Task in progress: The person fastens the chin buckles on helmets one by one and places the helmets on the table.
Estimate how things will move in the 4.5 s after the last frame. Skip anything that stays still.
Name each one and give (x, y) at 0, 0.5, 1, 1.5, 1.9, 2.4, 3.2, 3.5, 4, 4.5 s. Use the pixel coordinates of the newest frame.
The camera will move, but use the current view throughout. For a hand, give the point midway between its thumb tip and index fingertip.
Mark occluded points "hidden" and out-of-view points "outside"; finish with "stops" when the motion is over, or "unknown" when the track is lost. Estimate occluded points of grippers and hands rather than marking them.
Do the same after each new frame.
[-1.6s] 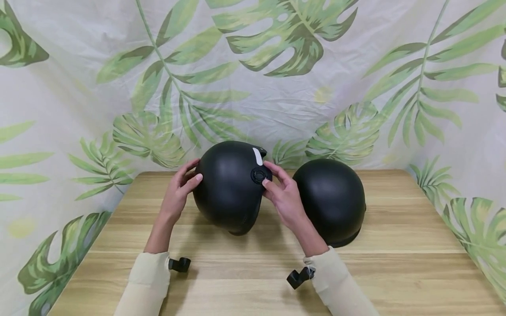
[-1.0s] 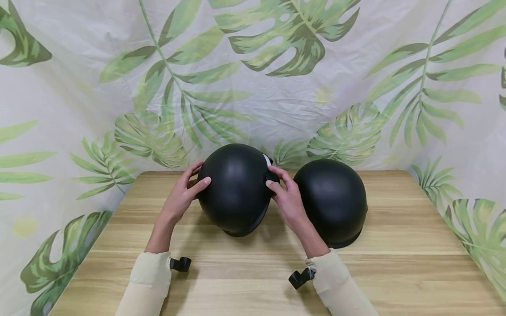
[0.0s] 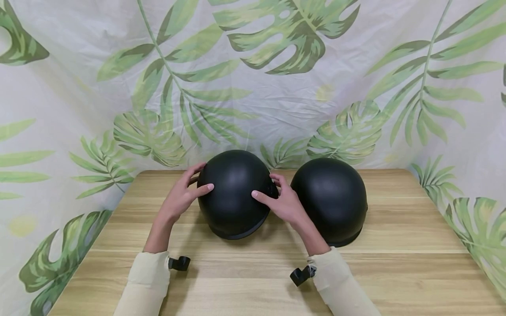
left hand: (200, 173) (202, 177) (204, 178) (203, 179) (202, 179) (200, 178) (222, 162) (255, 162) (286, 169) (295, 176)
right hand: (254, 182) (252, 182) (253, 182) (251, 183) (250, 183) (248, 183) (284, 174) (316, 170) (344, 173) (347, 179)

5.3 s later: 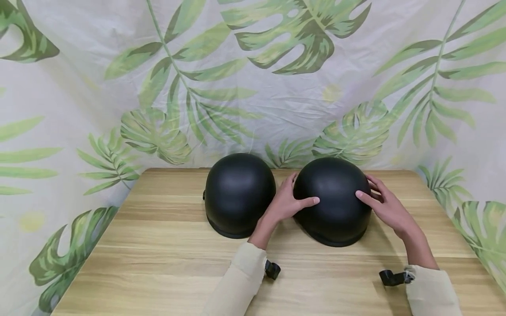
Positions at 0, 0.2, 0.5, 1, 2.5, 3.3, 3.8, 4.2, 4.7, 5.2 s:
black helmet: (332, 201) (332, 201) (332, 200) (333, 197) (329, 191) (329, 190) (331, 190) (334, 190) (338, 190) (343, 192)
left hand: (296, 183) (297, 184) (298, 183) (298, 180) (297, 168) (298, 166) (301, 164) (308, 162) (318, 161) (316, 163)

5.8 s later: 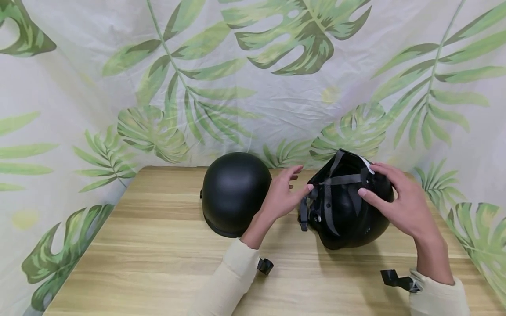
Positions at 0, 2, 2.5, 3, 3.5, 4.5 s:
left hand: (298, 175) (292, 185) (289, 185) (290, 185) (289, 184) (266, 166)
right hand: (353, 177) (365, 190) (364, 191) unknown

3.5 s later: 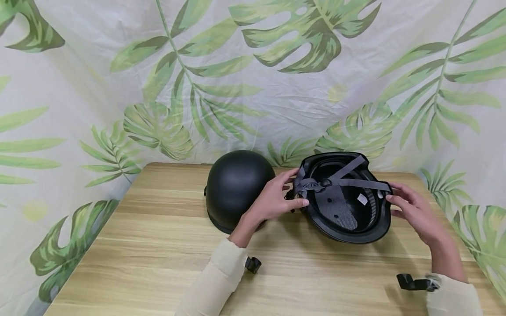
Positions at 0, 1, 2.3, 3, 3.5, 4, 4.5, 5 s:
left hand: (294, 183) (271, 164) (282, 177) (284, 177) (283, 168) (290, 160) (299, 161) (310, 168)
right hand: (373, 188) (295, 173) (314, 164) (326, 168) (320, 176) (319, 175) (324, 174) (329, 177)

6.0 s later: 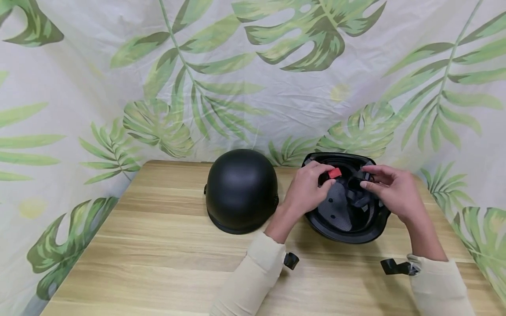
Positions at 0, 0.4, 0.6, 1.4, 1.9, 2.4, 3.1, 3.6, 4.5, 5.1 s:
left hand: (324, 174) (323, 181) (322, 183) (324, 184) (323, 184) (323, 185) (323, 185) (323, 185) (321, 188) (316, 192)
right hand: (350, 175) (348, 177) (346, 177) (339, 182) (336, 183) (336, 183) (334, 183) (332, 183) (330, 185) (327, 191)

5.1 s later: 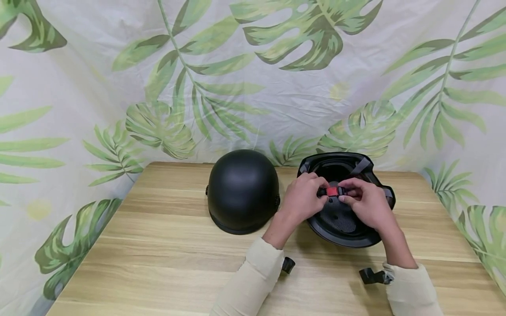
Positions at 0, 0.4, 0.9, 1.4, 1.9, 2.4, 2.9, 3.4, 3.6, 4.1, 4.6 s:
black helmet: (345, 198) (345, 199) (345, 200) (346, 195) (346, 197) (344, 195) (342, 192) (337, 190) (334, 189) stops
left hand: (317, 191) (315, 194) (314, 197) (318, 187) (309, 182) (294, 177) (295, 175) (298, 175) stops
right hand: (328, 190) (326, 194) (324, 198) (329, 189) (365, 182) (373, 184) (370, 184) (362, 189) (359, 191) (353, 195) (354, 195)

